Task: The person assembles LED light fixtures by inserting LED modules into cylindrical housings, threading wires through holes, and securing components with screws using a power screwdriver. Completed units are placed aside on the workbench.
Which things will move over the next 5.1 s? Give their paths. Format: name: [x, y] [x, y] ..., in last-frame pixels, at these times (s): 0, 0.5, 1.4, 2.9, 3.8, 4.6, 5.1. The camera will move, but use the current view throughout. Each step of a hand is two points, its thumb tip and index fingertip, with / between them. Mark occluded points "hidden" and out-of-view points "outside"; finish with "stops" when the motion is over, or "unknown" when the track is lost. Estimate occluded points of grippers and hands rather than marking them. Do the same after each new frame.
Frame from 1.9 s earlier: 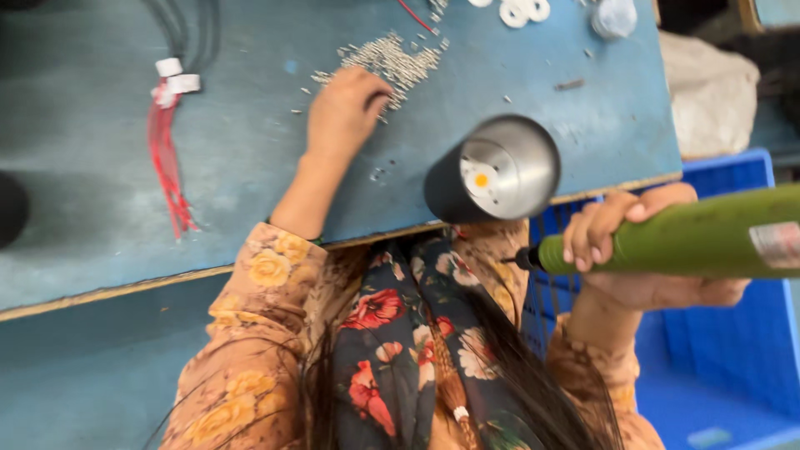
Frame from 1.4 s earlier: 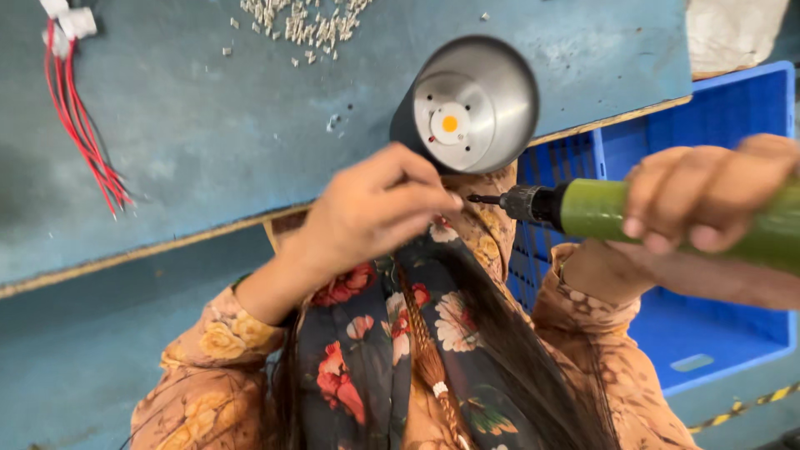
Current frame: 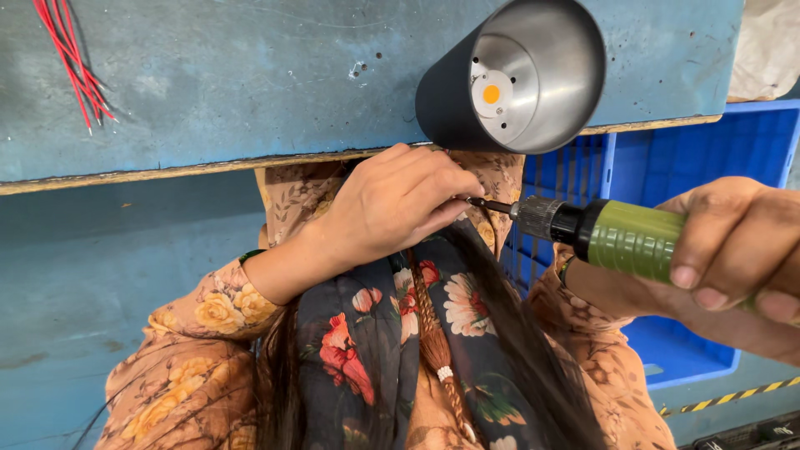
green electric screwdriver: [650, 241] [635, 259] hidden hidden hidden [729, 65] hidden
black cylindrical housing with LED: [512, 77] [512, 77] [522, 89] [545, 127] [528, 108] [533, 114] [536, 118]
small silver screw: [466, 199] [467, 196] [498, 81] hidden [507, 127] stops
left hand: [468, 205]/[470, 184] [468, 208]/[476, 180] [487, 172]/[486, 21] [513, 193]/[515, 47] [489, 185]/[489, 39] unknown
right hand: outside/[766, 307] outside/[759, 306] outside outside outside outside outside

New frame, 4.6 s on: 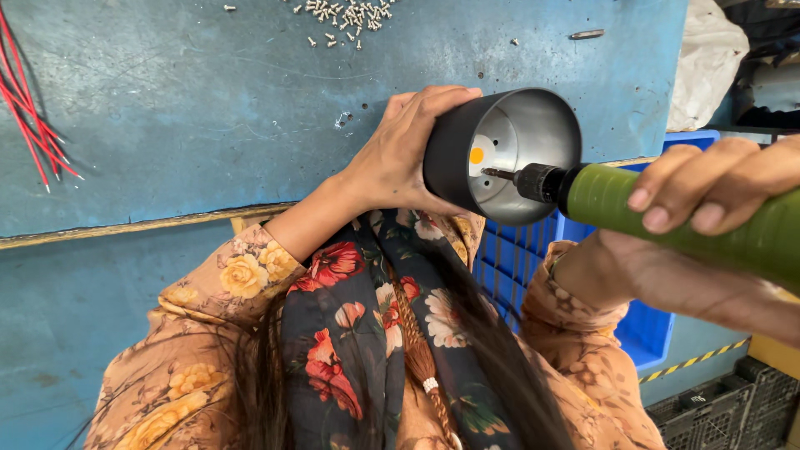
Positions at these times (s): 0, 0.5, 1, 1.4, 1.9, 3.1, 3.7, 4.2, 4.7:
green electric screwdriver: [650, 207] [641, 209] [632, 165] [621, 167] [681, 222] hidden hidden hidden hidden
black cylindrical housing with LED: [500, 155] [503, 159] [515, 197] [519, 189] [505, 148] outside outside outside outside
right hand: outside/[728, 226] outside/[702, 234] [660, 299]/[708, 298] [663, 319]/[683, 305] outside/[754, 217] [529, 76]/[535, 57] [507, 82]/[515, 62] [518, 69]/[525, 54] [511, 66]/[516, 56]

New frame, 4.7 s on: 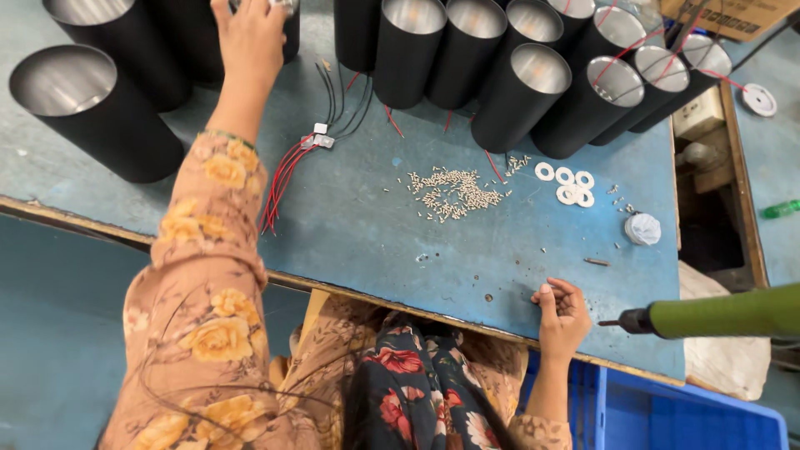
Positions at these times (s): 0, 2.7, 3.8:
empty black cylindrical housing: [272, 27] [508, 267] [508, 267]
left hand: [281, 25]/[284, 11] [397, 223]/[396, 201] [413, 224]/[412, 202]
right hand: [546, 287]/[550, 282] outside outside

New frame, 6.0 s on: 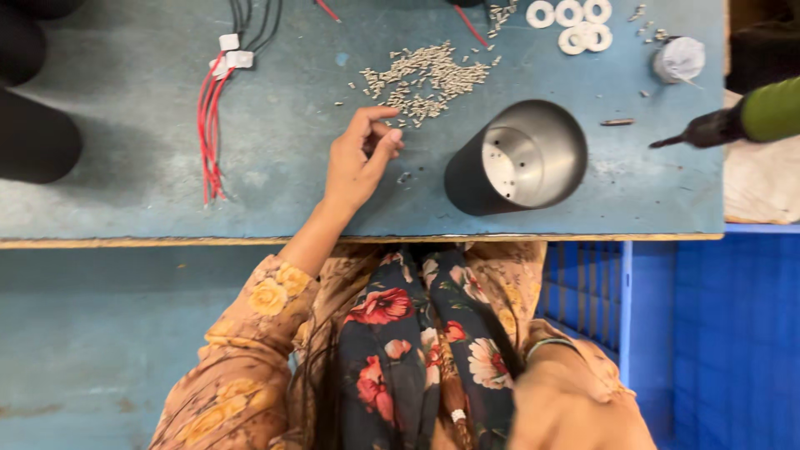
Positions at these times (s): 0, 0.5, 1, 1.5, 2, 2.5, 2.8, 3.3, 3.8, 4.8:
LED chip with red and black wires: hidden hidden hidden [241, 46] [229, 45] [65, 5] [390, 197] [451, 248] [496, 262] [525, 219]
left hand: [396, 133]/[393, 112] [394, 131]/[393, 112] [396, 124]/[396, 109] [278, 73]/[258, 44] [243, 56]/[234, 53] [52, 4]/[82, 1] [359, 181]/[369, 180] [447, 246]/[445, 236] [486, 261]/[488, 250] [516, 224]/[516, 216]
right hand: outside [407, 364]/[406, 340] [435, 230]/[440, 231] [435, 226]/[442, 229] [432, 231]/[440, 233] [431, 232]/[438, 234] [446, 235]/[435, 234] [467, 256]/[466, 248] [592, 222]/[586, 221] [683, 71]/[691, 68]

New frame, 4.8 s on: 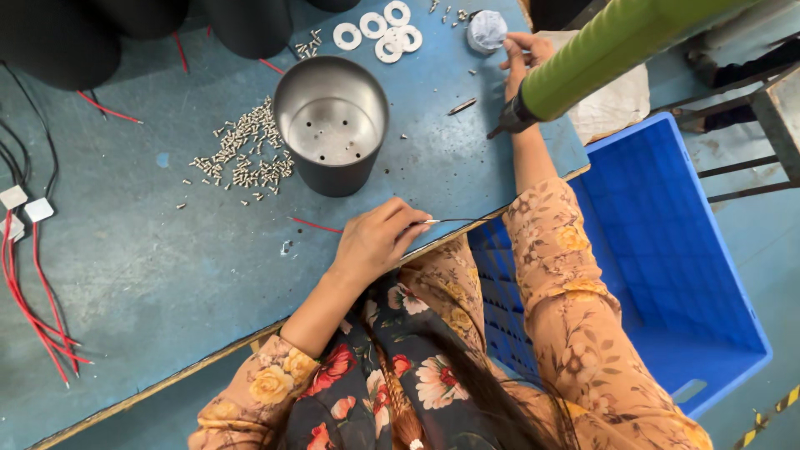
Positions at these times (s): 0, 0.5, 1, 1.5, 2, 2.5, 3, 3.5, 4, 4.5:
LED chip with red and black wires: [430, 221] [430, 227] [427, 224] [423, 223] [409, 226] [405, 223] [409, 223] stops
thin paste applicator blade: [508, 45] hidden hidden hidden hidden [504, 43] [493, 45] stops
left hand: [426, 227]/[423, 220] [426, 231]/[422, 224] [421, 231]/[418, 223] [417, 231]/[415, 222] [400, 232]/[401, 222] [395, 229]/[396, 219] [400, 228]/[401, 218] stops
right hand: [506, 27]/[510, 22] [507, 33]/[509, 31] [491, 33]/[496, 30] [491, 39]/[496, 35] [508, 30]/[507, 27] [507, 28]/[507, 22] [495, 32]/[494, 28] [491, 33]/[490, 29] [503, 30]/[501, 26] [509, 33]/[506, 29]

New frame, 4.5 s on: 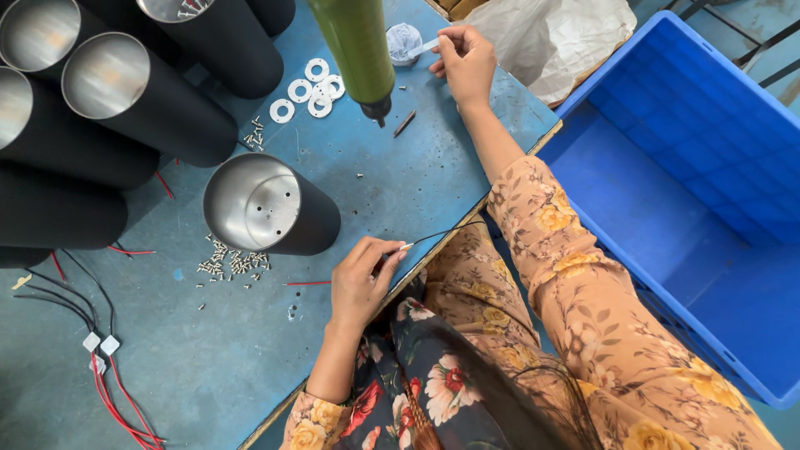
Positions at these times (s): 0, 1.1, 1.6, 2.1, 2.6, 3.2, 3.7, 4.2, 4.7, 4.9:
LED chip with red and black wires: [406, 246] [392, 251] [380, 274] stops
thin paste applicator blade: [425, 48] [442, 57] [403, 255] [406, 264] [402, 271] [400, 271] [400, 268] [401, 265] [401, 269] [407, 262]
left hand: [403, 253]/[401, 243] [388, 258]/[379, 258] [375, 278]/[364, 287] [377, 278]/[365, 290] [379, 284]/[368, 293] stops
right hand: [439, 25]/[435, 22] [462, 51]/[459, 44] [425, 251]/[430, 244] [422, 261]/[419, 259] [418, 267]/[416, 267] [418, 263]/[413, 267] [422, 258]/[415, 267] [421, 256]/[419, 262] [423, 261]/[419, 269] [430, 248]/[424, 261]

